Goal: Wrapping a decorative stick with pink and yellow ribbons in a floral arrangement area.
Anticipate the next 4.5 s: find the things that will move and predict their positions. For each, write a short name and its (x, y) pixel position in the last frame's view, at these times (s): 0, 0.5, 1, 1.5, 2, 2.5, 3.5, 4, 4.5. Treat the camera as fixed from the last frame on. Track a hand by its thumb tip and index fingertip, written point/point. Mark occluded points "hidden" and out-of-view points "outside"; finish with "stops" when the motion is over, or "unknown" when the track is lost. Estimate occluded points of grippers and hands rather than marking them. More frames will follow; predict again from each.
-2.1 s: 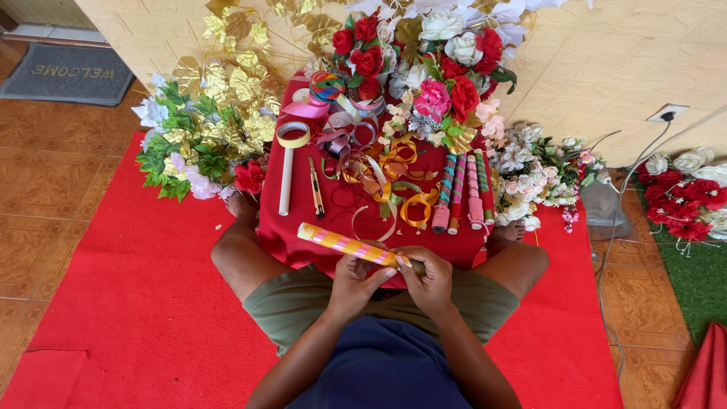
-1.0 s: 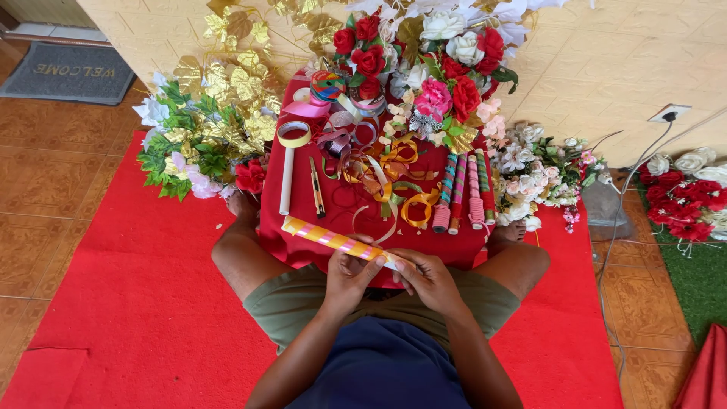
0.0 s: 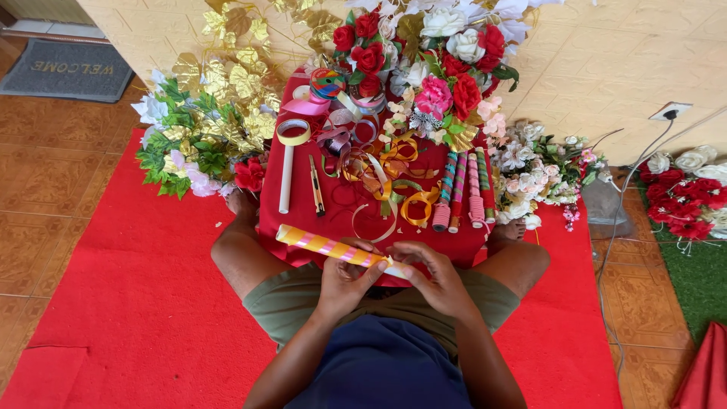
pink and yellow ribbon-wrapped stick: (343, 252) (352, 264) (353, 266) (356, 267) (356, 274) (355, 278) stops
left hand: (383, 264)/(369, 248) (393, 281)/(384, 269) (393, 281)/(383, 272) (396, 283)/(387, 274) (394, 285)/(387, 280) (394, 287)/(387, 284) stops
right hand: (402, 268)/(393, 242) (410, 271)/(395, 269) (409, 276)/(397, 275) (406, 277)/(402, 278) (403, 275)/(400, 278) (402, 275)/(400, 279) (401, 275)/(398, 279) stops

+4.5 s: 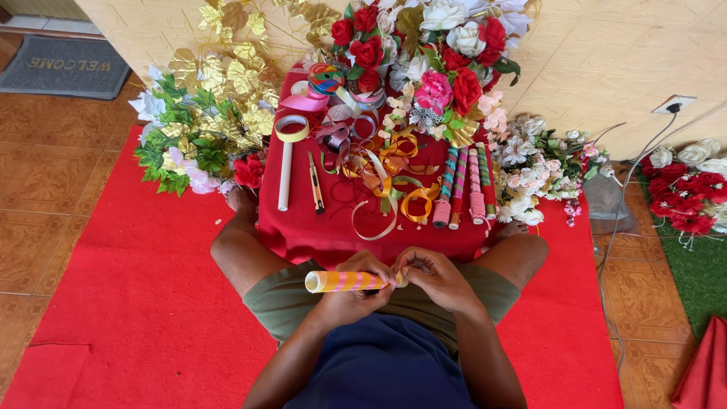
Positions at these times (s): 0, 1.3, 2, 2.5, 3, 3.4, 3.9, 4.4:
pink and yellow ribbon-wrapped stick: (354, 281) (355, 284) (356, 287) (357, 287) (351, 263) (366, 266) (377, 287) (383, 290)
small cream piece of tape: hidden hidden (398, 270) (409, 255) (404, 266) (413, 280) hidden hidden
left hand: (394, 287)/(387, 284) (393, 285)/(388, 284) (393, 282)/(387, 285) (395, 284)/(389, 287) (391, 282)/(381, 248) (393, 295)/(393, 250) (387, 319)/(411, 281) (387, 323)/(417, 289)
right hand: (403, 268)/(397, 271) (401, 267)/(396, 271) (402, 264)/(396, 267) (412, 249)/(406, 253) (415, 264)/(410, 261) (425, 281)/(422, 274) (403, 322)/(395, 318) (403, 324)/(395, 324)

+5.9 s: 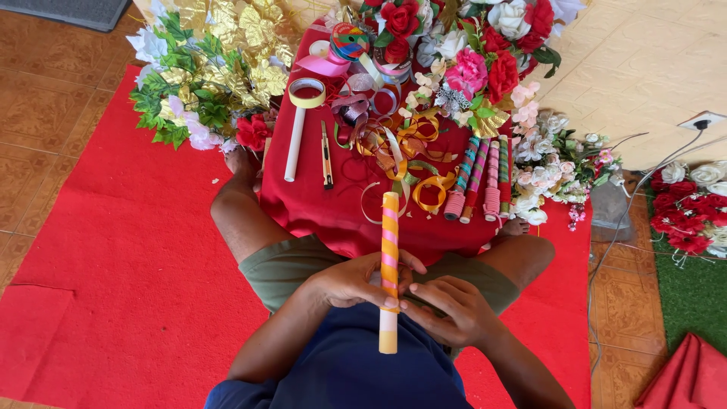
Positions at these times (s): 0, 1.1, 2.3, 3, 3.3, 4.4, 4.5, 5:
pink and yellow ribbon-wrapped stick: (390, 273) (359, 259) (374, 280) (360, 260) (354, 221) (359, 183) (360, 181) (395, 180)
left hand: (396, 306)/(423, 272) (401, 266)/(390, 251) (411, 267)/(407, 260) (402, 248)/(391, 245) (388, 223)/(381, 211) (385, 197)/(381, 180) (386, 195)/(381, 181) (411, 202)/(406, 185)
right hand: (409, 304)/(401, 303) (414, 261)/(412, 243) (414, 240)/(407, 224) (423, 229)/(402, 222) (412, 220)/(401, 221) (401, 216)/(399, 210) (402, 215)/(399, 209) (406, 221)/(399, 221)

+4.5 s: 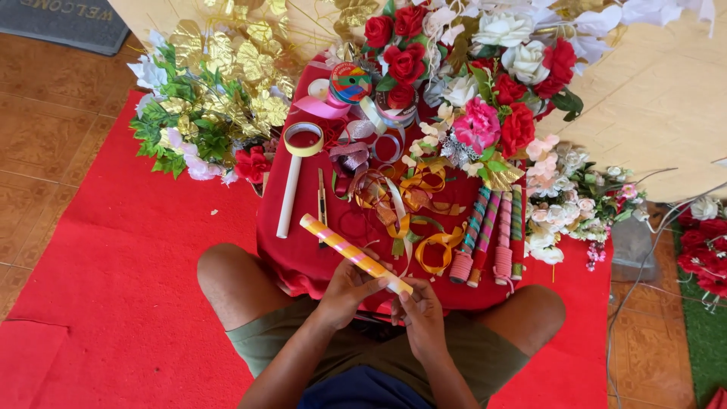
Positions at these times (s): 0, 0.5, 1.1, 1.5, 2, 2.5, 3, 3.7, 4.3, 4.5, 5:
pink and yellow ribbon-wrapped stick: (357, 256) (397, 249) (409, 252) (390, 251) (359, 231) (349, 204) (355, 201) (387, 224) (370, 219) (369, 218) (372, 224)
left hand: (384, 280)/(380, 261) (413, 283)/(408, 258) (408, 286)/(404, 260) (393, 286)/(378, 248) (282, 248)/(292, 234) (289, 242)/(295, 235) (292, 241)/(298, 235) (339, 247)/(353, 232) (345, 248)/(354, 236) stops
right hand: (403, 293)/(401, 283) (408, 298)/(401, 292) (423, 267)/(420, 252) (387, 255)/(389, 244) (357, 241)/(360, 222) (347, 211)/(355, 198) (362, 203)/(368, 187) (411, 213)/(417, 200) (384, 209)/(390, 194) (390, 204)/(386, 194) (400, 188)/(396, 183)

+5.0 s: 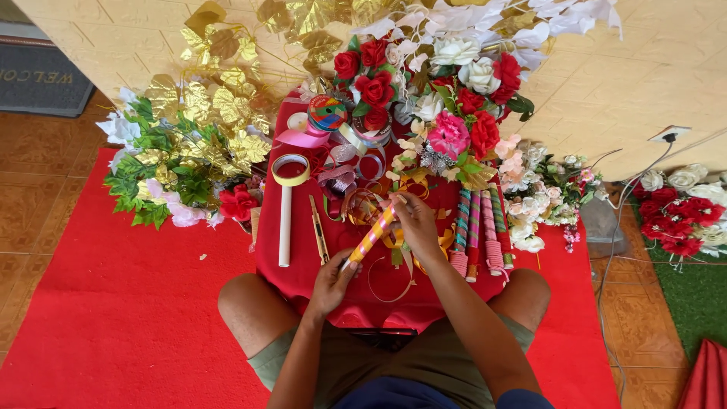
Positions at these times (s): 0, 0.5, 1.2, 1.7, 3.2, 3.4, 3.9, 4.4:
pink and yellow ribbon-wrapped stick: (373, 236) (375, 231) (403, 194) (337, 192) (322, 189) (324, 187) (320, 182) (339, 169)
thin pale pink ribbon: hidden hidden hidden (350, 170) (347, 171) (360, 166) (402, 166) (417, 164)
left hand: (354, 264)/(359, 252) (359, 261)/(360, 248) (402, 218)/(410, 200) (345, 185)/(348, 183) (338, 181)/(335, 179) (338, 180)/(335, 178) (337, 177)/(331, 175) (362, 174)/(353, 167)
right hand: (394, 199)/(389, 195) (398, 194)/(390, 190) (416, 173)/(406, 163) (408, 200)/(401, 197) (384, 179)/(379, 181) (385, 167)/(382, 169) (442, 146)/(438, 139) (470, 160)/(466, 155)

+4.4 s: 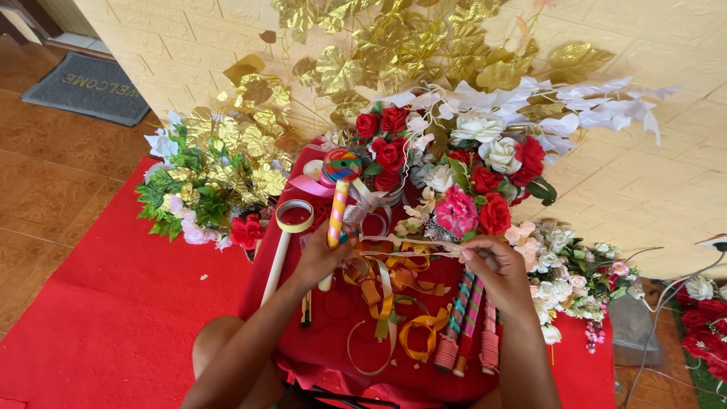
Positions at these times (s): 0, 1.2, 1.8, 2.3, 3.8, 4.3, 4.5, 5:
pink and yellow ribbon-wrapped stick: (334, 232) (350, 228) (358, 226) (359, 223) (360, 229) (364, 238) stops
thin pale pink ribbon: (411, 245) (416, 253) (417, 252) (419, 255) (431, 260) (436, 261) (439, 261) (439, 254)
left hand: (356, 242)/(349, 231) (357, 241)/(353, 225) (358, 242)/(359, 218) (361, 238)/(362, 214) (364, 246)/(362, 231) (364, 254)/(364, 241) (363, 261)/(364, 244) (362, 258)/(358, 250)
right hand: (466, 254)/(463, 246) (485, 271)/(480, 265) (488, 269)/(484, 265) (492, 269)/(489, 265) (505, 271)/(503, 270) (513, 273)/(512, 269) (519, 273)/(520, 267) (531, 262)/(531, 260)

